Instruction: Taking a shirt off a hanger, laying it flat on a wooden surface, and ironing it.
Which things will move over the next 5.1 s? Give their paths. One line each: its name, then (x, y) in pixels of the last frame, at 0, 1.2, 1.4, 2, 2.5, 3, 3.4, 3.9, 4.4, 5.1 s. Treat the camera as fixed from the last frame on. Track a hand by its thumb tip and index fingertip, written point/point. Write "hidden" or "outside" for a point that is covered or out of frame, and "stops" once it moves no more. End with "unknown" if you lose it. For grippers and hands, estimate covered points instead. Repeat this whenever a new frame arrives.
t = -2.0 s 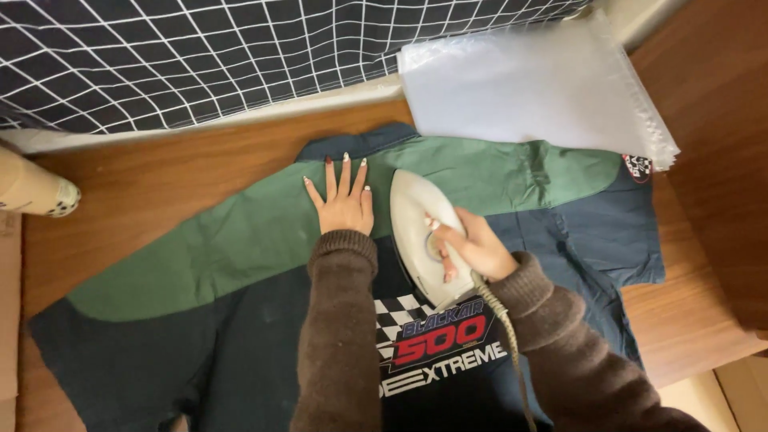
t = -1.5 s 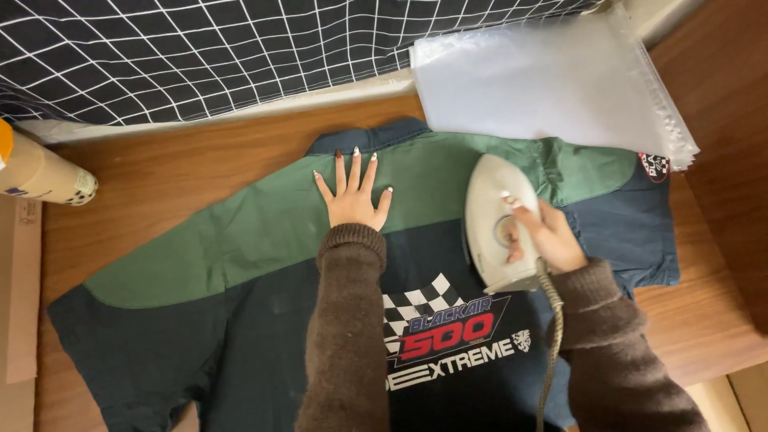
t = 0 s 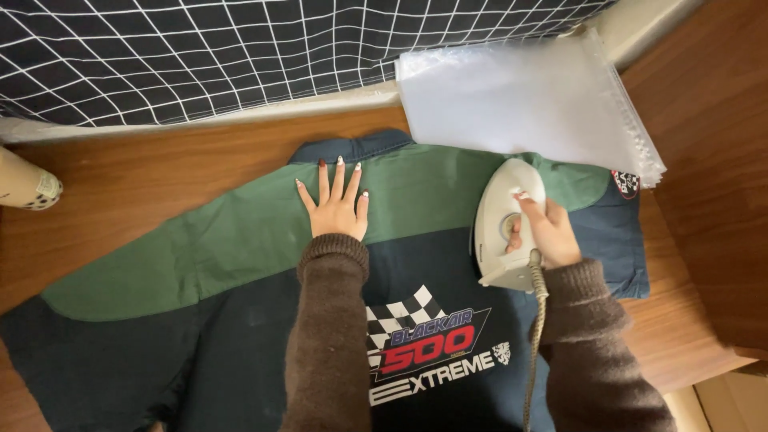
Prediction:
white clothes iron: (510, 226) (507, 209) (480, 217) (449, 238) (502, 222) (443, 213) (513, 212) (428, 232) (465, 234) (432, 220)
right hand: (515, 193)/(508, 215) (512, 174)/(508, 191) (488, 191)/(481, 198) (454, 215)/(449, 220) (509, 193)/(503, 203) (447, 184)/(444, 195) (523, 179)/(518, 192) (437, 211)/(429, 212) (474, 213)/(468, 220) (438, 200)/(435, 205)

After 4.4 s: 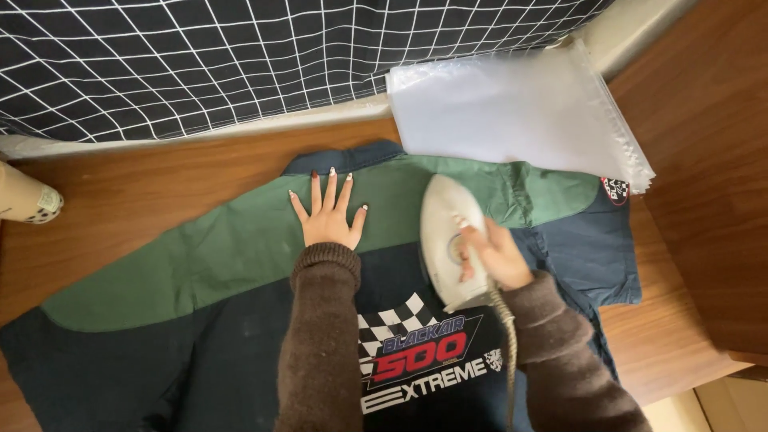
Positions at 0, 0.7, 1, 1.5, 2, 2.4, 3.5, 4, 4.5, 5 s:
white clothes iron: (455, 244) (421, 230) (427, 232) (501, 221) (414, 240) (462, 238) (402, 232) (406, 233) stops
right hand: (463, 223)/(457, 229) (426, 211)/(424, 215) (429, 212)/(427, 218) (509, 187)/(502, 209) (416, 220)/(407, 232) (476, 215)/(465, 220) (401, 214)/(402, 226) (407, 215)/(405, 227) (406, 211)/(406, 224) (408, 208)/(406, 218)

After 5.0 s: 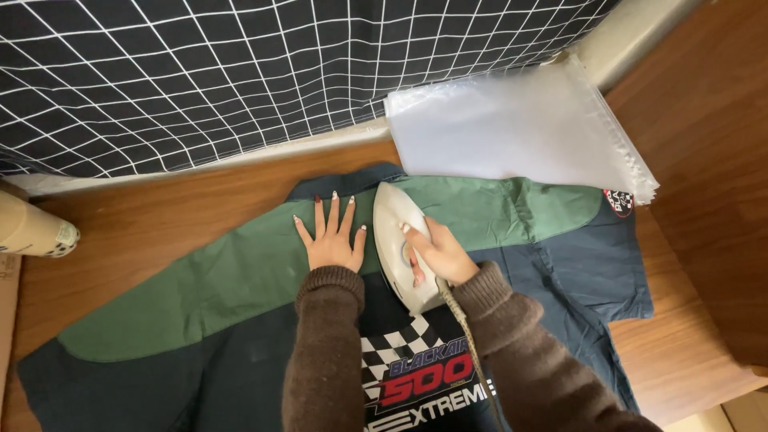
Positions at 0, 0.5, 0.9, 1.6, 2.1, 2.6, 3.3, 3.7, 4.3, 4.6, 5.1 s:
white clothes iron: (406, 248) (408, 247) (413, 255) (414, 254) (419, 251) (426, 254) (441, 249) (450, 246) (461, 238) (474, 250) (496, 247)
right hand: (406, 230)/(406, 240) (408, 229)/(408, 238) (407, 234)/(410, 255) (411, 233)/(412, 254) (417, 227)/(417, 242) (425, 230)/(423, 247) (442, 221)/(442, 250) (453, 220)/(452, 237) (463, 206)/(460, 229) (478, 224)/(475, 238) (502, 211)/(495, 233)

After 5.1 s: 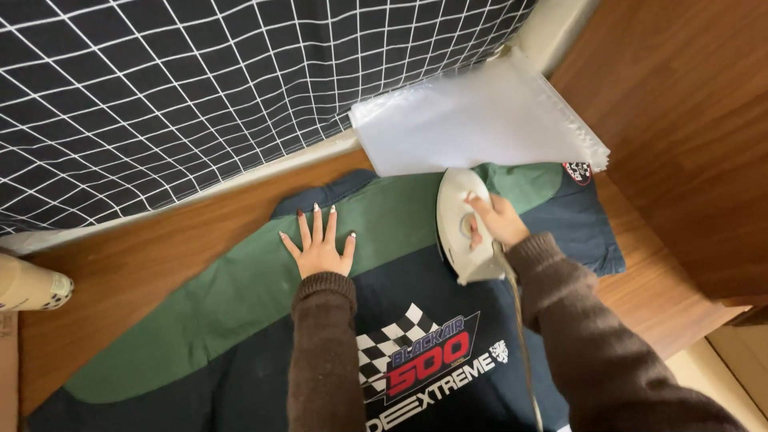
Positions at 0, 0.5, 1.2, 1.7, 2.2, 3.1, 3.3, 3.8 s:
white clothes iron: (468, 227) (481, 228) (413, 258) (483, 234) (418, 245) (424, 254) (411, 259) (467, 231)
bubble tea cup: (29, 286) (29, 286) (29, 286) (29, 286) (29, 286) (29, 286) (29, 286) outside
left hand: (351, 235)/(334, 208) (350, 235)/(332, 208) (341, 230)/(332, 209) (342, 230)/(330, 210) (342, 231)/(330, 211) (66, 292)/outside (53, 269)/outside (25, 276)/outside
right hand: (467, 193)/(465, 215) (475, 197)/(474, 216) (411, 233)/(410, 238) (481, 200)/(477, 207) (413, 220)/(414, 228) (419, 227)/(417, 226) (401, 233)/(418, 254) (468, 203)/(464, 206)

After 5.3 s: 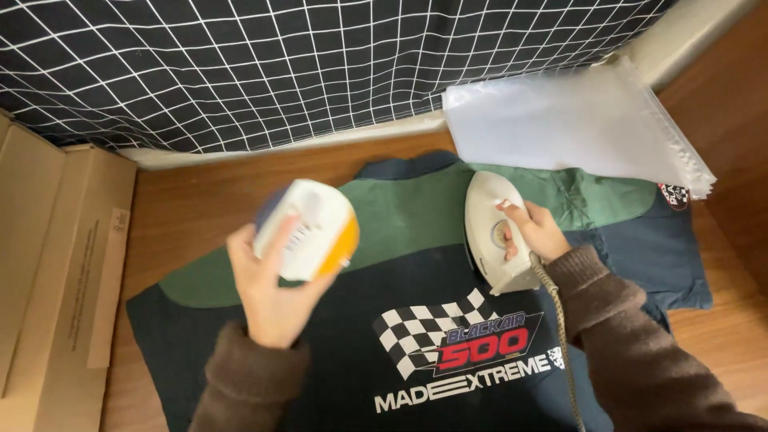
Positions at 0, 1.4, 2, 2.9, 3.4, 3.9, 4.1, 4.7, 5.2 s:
white clothes iron: (499, 233) (556, 232) (483, 242) (522, 237) (498, 235) (517, 230) (490, 234) (552, 224) (477, 241)
bubble tea cup: (305, 235) (522, 378) (514, 376) (385, 265) (333, 220) (161, 175) (146, 174) (143, 165) (143, 165)
left hand: (340, 264)/(292, 219) (502, 392)/(507, 359) (489, 390)/(514, 367) unknown
right hand: (502, 204)/(496, 209) (563, 203)/(563, 211) (481, 213)/(494, 240) (530, 210)/(521, 210) (500, 208)/(494, 211) (524, 205)/(517, 204) (492, 211)/(495, 225) (566, 199)/(554, 202) (481, 217)/(477, 224)

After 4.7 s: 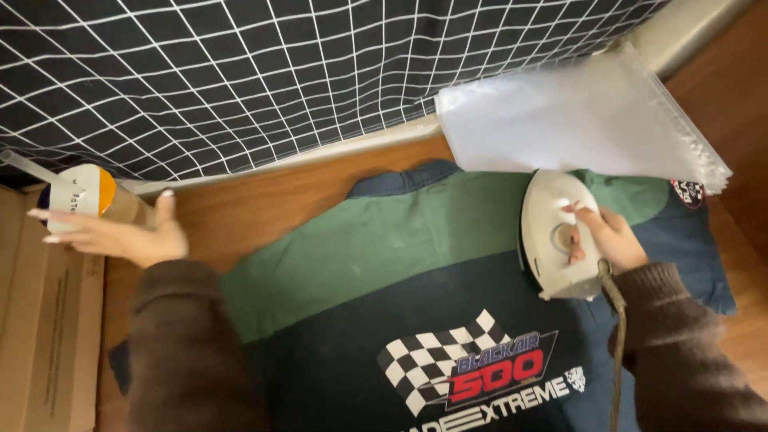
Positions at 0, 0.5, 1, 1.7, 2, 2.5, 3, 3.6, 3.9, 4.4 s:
white clothes iron: (560, 236) (481, 260) (554, 248) (472, 245) (505, 238) (562, 225) (471, 258) (578, 247) (528, 240) (510, 240)
left hand: (169, 180)/(51, 218) (394, 207)/(388, 182) (408, 220)/(401, 197) (406, 220)/(400, 198) (405, 220)/(399, 197) stops
right hand: (574, 209)/(561, 211) (484, 235)/(480, 242) (567, 222)/(557, 227) (471, 217)/(471, 229) (509, 209)/(506, 217) (566, 195)/(561, 200) (471, 231)/(470, 241) (589, 216)/(579, 222) (534, 214)/(528, 220) (516, 210)/(510, 217)

